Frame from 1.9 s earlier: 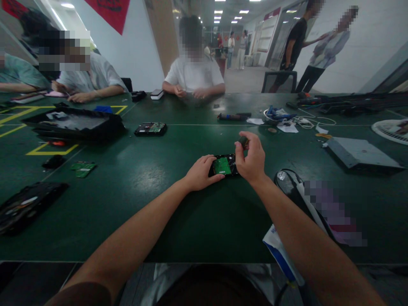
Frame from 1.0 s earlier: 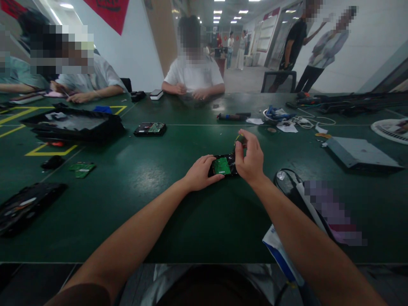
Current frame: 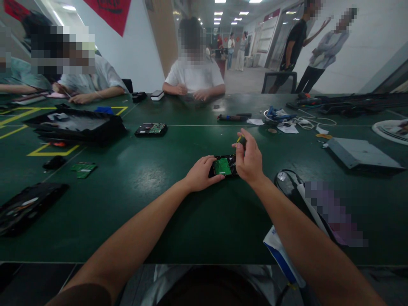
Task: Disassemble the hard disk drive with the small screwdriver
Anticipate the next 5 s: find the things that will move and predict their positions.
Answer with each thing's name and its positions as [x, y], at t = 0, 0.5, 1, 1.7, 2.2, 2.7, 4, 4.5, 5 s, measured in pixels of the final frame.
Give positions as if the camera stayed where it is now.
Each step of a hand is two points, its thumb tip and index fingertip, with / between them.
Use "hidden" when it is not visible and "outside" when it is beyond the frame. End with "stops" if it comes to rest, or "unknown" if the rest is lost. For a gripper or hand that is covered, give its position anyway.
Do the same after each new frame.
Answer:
small black and yellow screwdriver: [241, 143] [242, 145] [239, 147] [243, 145] [243, 147] [242, 144] [237, 152] [237, 153] [239, 151]
right hand: [238, 145]/[240, 129] [238, 144]/[239, 129] [233, 147]/[238, 132] [238, 144]/[239, 135] [240, 144]/[238, 137] [239, 141]/[236, 135] [246, 132]/[236, 145] [238, 136]/[238, 144] [247, 133]/[239, 144]

